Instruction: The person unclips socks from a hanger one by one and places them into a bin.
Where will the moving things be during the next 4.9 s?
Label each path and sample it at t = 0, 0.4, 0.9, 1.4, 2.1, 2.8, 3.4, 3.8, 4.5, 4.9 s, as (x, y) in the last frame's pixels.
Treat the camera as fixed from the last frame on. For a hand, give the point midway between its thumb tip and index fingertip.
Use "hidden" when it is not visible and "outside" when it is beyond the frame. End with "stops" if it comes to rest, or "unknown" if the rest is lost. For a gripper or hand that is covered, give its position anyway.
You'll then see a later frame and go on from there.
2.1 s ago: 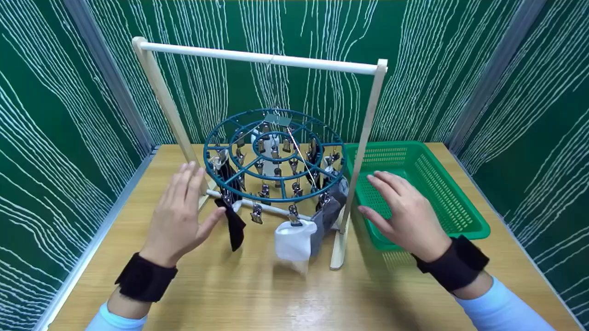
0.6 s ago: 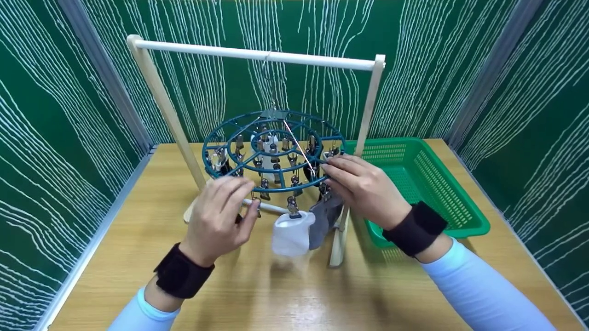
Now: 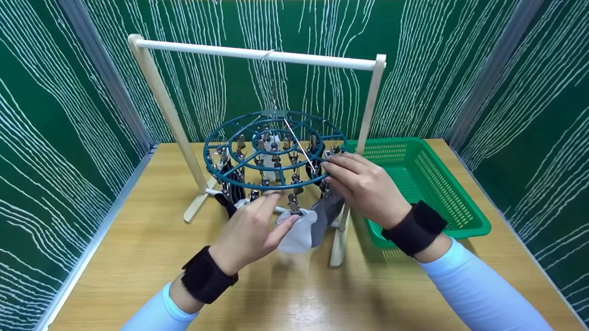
white sock: (297, 234) (297, 234) (297, 234) (297, 234) (297, 234) (298, 233) (299, 236) (305, 244) (357, 247) (382, 212)
right hand: (336, 171) (335, 172) (337, 174) (345, 192) (324, 232) (312, 229) (315, 236) (323, 251) (366, 233) (393, 197)

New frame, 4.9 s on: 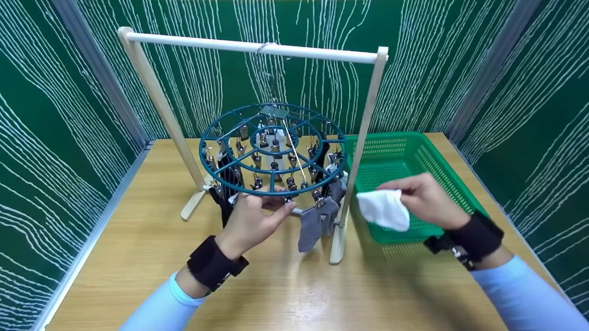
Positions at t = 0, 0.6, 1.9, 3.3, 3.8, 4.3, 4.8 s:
white sock: (384, 209) (395, 175) (373, 186) (378, 197) (378, 197) (378, 197) hidden
right hand: (394, 193) (412, 162) (397, 178) (381, 163) (375, 161) (366, 174) (341, 173)

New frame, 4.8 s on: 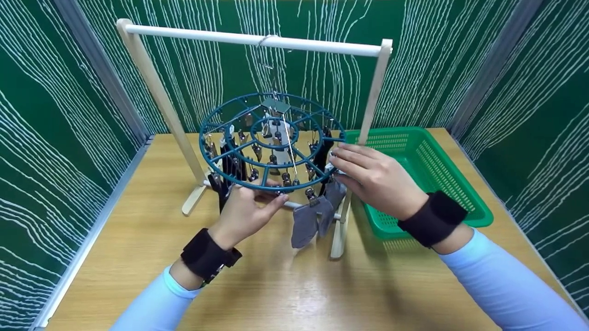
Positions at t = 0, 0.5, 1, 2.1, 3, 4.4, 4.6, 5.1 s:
left hand: (297, 192) (296, 196) (285, 202) (263, 177) (274, 195) (302, 199) stops
right hand: (344, 168) (341, 169) (341, 170) (336, 168) (336, 171) (335, 174) (338, 178) (326, 217)

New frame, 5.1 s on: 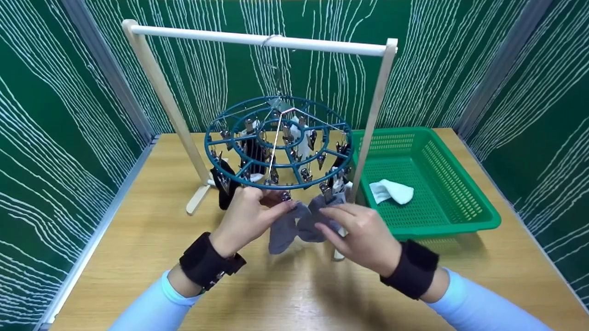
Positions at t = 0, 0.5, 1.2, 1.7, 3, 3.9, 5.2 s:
gray sock: (284, 229) (288, 227) (288, 225) (291, 226) (313, 234) (347, 208) (393, 153)
left hand: (305, 199) (305, 199) (300, 193) (299, 195) (299, 195) (295, 194) (294, 194)
right hand: (330, 218) (311, 221) (298, 222) (302, 225) (328, 233) (359, 206) (407, 153)

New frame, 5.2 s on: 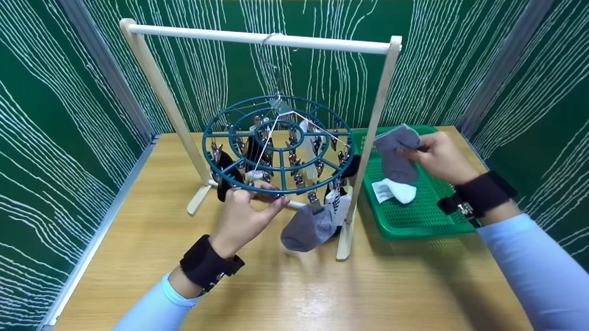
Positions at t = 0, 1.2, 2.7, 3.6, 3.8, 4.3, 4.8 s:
gray sock: (398, 154) (389, 163) (397, 190) (397, 190) (397, 190) hidden hidden
right hand: (410, 152) (414, 161) (403, 171) (394, 146) (387, 150) (362, 167) (344, 171)

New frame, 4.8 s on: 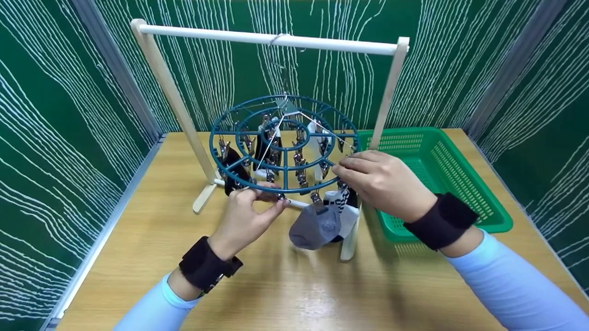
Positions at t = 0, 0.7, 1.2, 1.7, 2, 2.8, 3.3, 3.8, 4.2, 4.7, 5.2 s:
left hand: (297, 195) (288, 198) (298, 181) (294, 180) (285, 177) (274, 175) (287, 192) (304, 197) stops
right hand: (349, 171) (352, 166) (350, 166) (348, 168) (342, 169) (337, 173) (336, 173) (336, 173) (335, 174) (335, 176) (341, 181)

